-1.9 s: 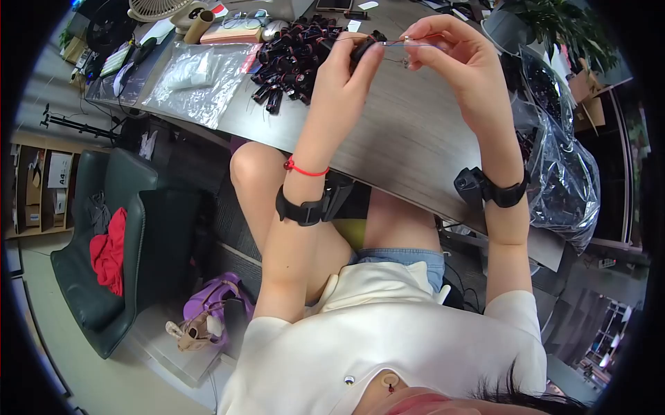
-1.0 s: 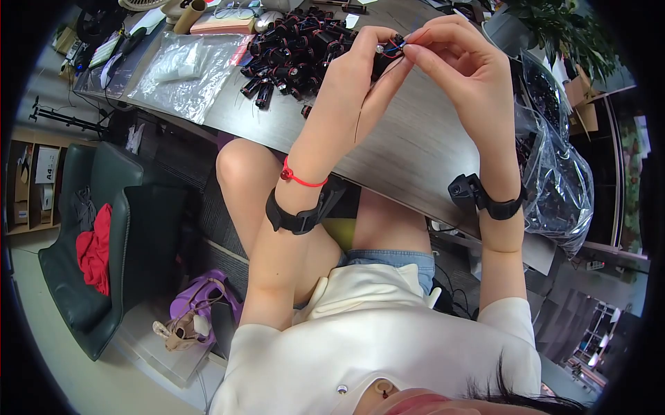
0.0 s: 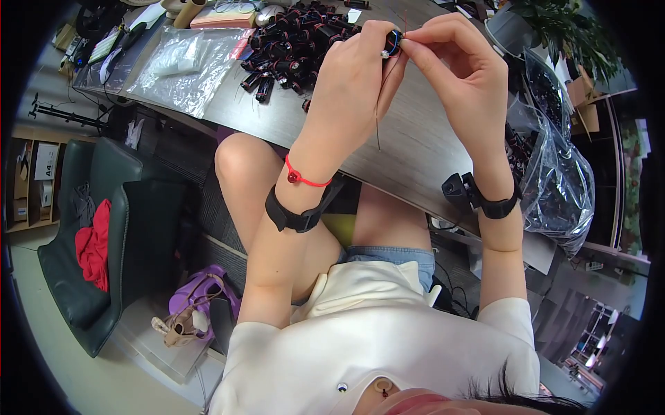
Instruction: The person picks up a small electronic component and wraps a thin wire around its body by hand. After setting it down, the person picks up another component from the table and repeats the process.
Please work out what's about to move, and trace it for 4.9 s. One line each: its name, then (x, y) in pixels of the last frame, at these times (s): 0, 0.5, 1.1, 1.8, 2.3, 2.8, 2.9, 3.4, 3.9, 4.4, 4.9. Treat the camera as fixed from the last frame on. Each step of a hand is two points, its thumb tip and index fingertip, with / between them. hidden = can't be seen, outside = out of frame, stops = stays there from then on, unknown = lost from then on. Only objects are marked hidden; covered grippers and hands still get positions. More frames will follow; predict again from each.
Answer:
black cylindrical component with red rings: (390, 45) (386, 48) (381, 58) (381, 49) (380, 46) (381, 44) (382, 46) (365, 55) (354, 58) (378, 43) (379, 33)
thin wire assembly with small metal terminals: (396, 46) (388, 44) (389, 49) (393, 38) (393, 38) (394, 39) (396, 46) (389, 55) (385, 54) (400, 39) (405, 38)
left hand: (403, 60)/(393, 38) (405, 55)/(394, 54) (402, 62)/(395, 61) (371, 28)/(391, 22) (370, 31)/(393, 22) (375, 38)/(394, 33) (382, 40)/(391, 42) (411, 64)/(379, 53) (386, 45)/(367, 55) (394, 40)/(381, 23) (396, 43)/(389, 16)
right hand: (411, 49)/(409, 40) (428, 62)/(426, 54) (413, 59)/(408, 46) (416, 47)/(416, 38) (406, 48)/(404, 39) (411, 43)/(406, 39) (410, 45)/(407, 44) (397, 49)/(395, 39) (392, 52)/(391, 42) (412, 44)/(414, 28) (422, 47)/(421, 31)

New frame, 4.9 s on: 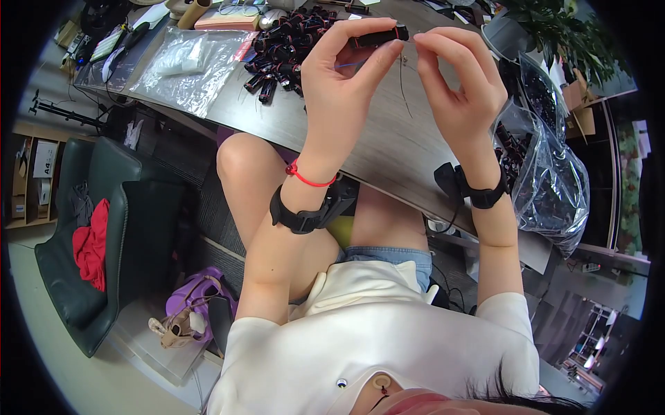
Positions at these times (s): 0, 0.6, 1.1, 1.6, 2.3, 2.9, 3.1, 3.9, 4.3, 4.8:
black cylindrical component with red rings: (380, 38) (382, 43) (378, 45) (379, 45) (391, 46) (397, 42) (391, 44) (391, 44) (354, 19) (405, 48)
thin wire assembly with small metal terminals: (404, 44) (406, 41) (404, 42) (400, 41) (411, 49) (409, 49) (408, 50) (411, 48) (377, 26) (439, 44)
left hand: (396, 48)/(390, 23) (400, 45)/(381, 15) (409, 44)/(389, 21) (404, 47)/(392, 26) (393, 53)/(396, 30) (379, 42)/(375, 36) (387, 43)/(382, 33) (399, 59)/(398, 37) (354, 31)/(349, 16) (411, 60)/(409, 46)
right hand: (420, 51)/(420, 37) (418, 51)/(416, 37) (414, 52)/(414, 39) (412, 52)/(409, 38) (417, 60)/(408, 36) (414, 55)/(416, 34) (415, 57)/(415, 35) (423, 53)/(416, 34) (409, 57)/(407, 37) (478, 42)/(478, 25)

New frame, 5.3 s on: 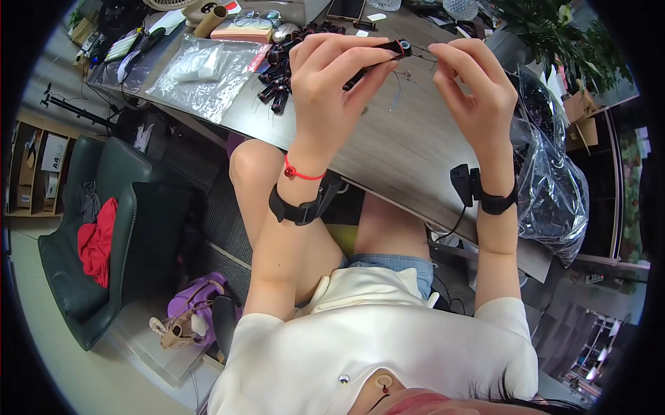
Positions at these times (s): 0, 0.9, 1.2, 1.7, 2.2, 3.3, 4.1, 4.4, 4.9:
black cylindrical component with red rings: (388, 52) (393, 65) (393, 61) (398, 73) (399, 68) (394, 52) (383, 59) (391, 63) (383, 57)
thin wire assembly with small metal terminals: (410, 53) (414, 65) (412, 67) (418, 77) (416, 72) (408, 59) (399, 55) (408, 55) (405, 58)
left hand: (387, 64)/(388, 55) (387, 72)/(392, 59) (383, 70)/(384, 59) (390, 80)/(391, 67) (401, 79)/(398, 70) (363, 52)/(355, 50) (391, 72)/(386, 45) (397, 73)/(394, 50) (381, 69)/(384, 53)
right hand: (443, 64)/(434, 48) (433, 74)/(424, 57) (438, 79)/(430, 65) (431, 88)/(414, 61) (425, 82)/(411, 56) (411, 56)/(406, 47) (426, 57)/(424, 40) (421, 67)/(418, 54) (434, 62)/(426, 49)

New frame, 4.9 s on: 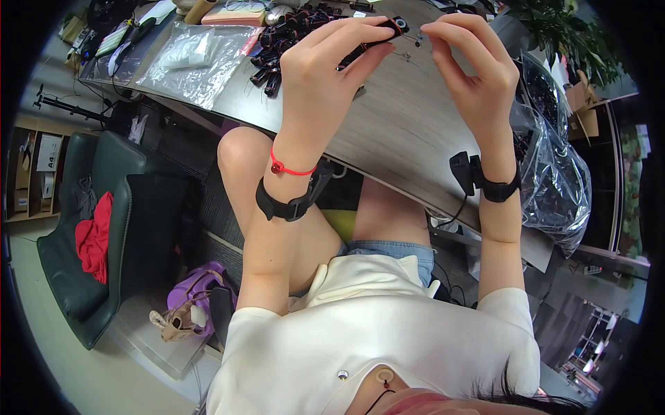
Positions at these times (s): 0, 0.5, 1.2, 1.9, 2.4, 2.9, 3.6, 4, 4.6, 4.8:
black cylindrical component with red rings: (382, 33) (385, 39) (392, 48) (375, 45) (372, 49) (385, 58) (376, 61) (378, 60) (379, 68) (383, 69)
thin wire assembly with small metal terminals: (407, 34) (407, 43) (409, 53) (390, 49) (388, 52) (399, 61) (400, 59) (401, 59) (402, 68) (405, 68)
left hand: (381, 45)/(384, 28) (380, 48)/(383, 33) (383, 57)/(380, 45) (362, 37)/(356, 39) (358, 36)/(350, 32) (370, 41)/(360, 28) (399, 70)/(349, 26) (401, 72)/(352, 26) (398, 77)/(355, 43) (398, 76)/(358, 48)
right hand: (439, 40)/(430, 25) (434, 45)/(422, 33) (418, 60)/(406, 37) (411, 64)/(399, 50) (403, 70)/(395, 57) (408, 61)/(405, 53) (416, 58)/(409, 52) (414, 63)/(413, 56) (416, 70)/(414, 59) (417, 71)/(417, 58)

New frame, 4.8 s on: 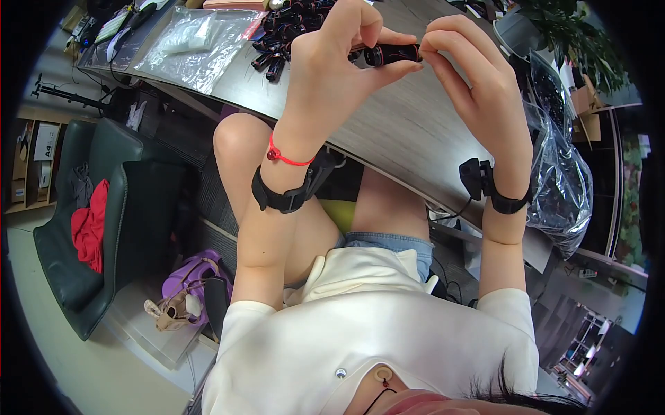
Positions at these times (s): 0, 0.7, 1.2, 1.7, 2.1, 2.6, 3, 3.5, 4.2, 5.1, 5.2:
black cylindrical component with red rings: (394, 55) (398, 46) (405, 48) (410, 47) (406, 33) (400, 35) (393, 36) (366, 16) hidden hidden hidden
thin wire assembly with small metal terminals: (418, 55) (419, 39) (425, 42) (425, 42) (423, 24) hidden hidden hidden hidden hidden hidden
left hand: (409, 63)/(369, 31) (411, 51)/(368, 48) (421, 54)/(375, 53) (425, 50)/(395, 51) (410, 38)/(419, 12) (407, 43)/(407, 16) (403, 42)/(403, 20) (377, 25)/(386, 9) (336, 14)/outside (357, 19)/outside (362, 20)/outside
right hand: (430, 59)/(430, 46) (433, 43)/(418, 29) (435, 49)/(428, 30) (435, 44)/(426, 29) (432, 30)/(424, 15) (423, 31)/(411, 13) (413, 31)/(402, 18) (380, 16)/(368, 11) (511, 110)/(510, 105) (503, 131)/(513, 134) (497, 124)/(506, 129)

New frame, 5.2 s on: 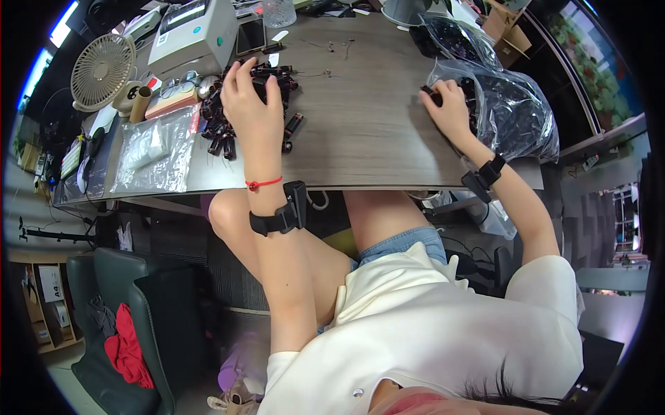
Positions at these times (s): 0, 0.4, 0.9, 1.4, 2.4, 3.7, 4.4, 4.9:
black cylindrical component with red rings: (431, 95) (362, 106) (341, 107) (328, 111) (285, 86) (295, 74) (296, 76) (305, 71)
handful of black cylindrical components: (452, 94) (382, 104) (356, 100) stops
thin wire assembly with small metal terminals: (329, 47) (329, 47) (329, 47) (329, 51) (295, 74) (310, 59) (318, 57) (316, 65)
left hand: (272, 77)/(253, 60) (332, 100)/(328, 70) (334, 119)/(336, 99) (334, 125)/(325, 101) (295, 75)/(288, 74) (314, 74)/(298, 69) (306, 71)/(303, 65) (314, 77)/(302, 61)
right hand: (424, 94)/(434, 93) (360, 111)/(367, 103) (341, 69)/(341, 63) (330, 59)/(331, 56) (303, 77)/(296, 70) (316, 64)/(313, 56) (326, 55)/(317, 50) (324, 68)/(318, 62)

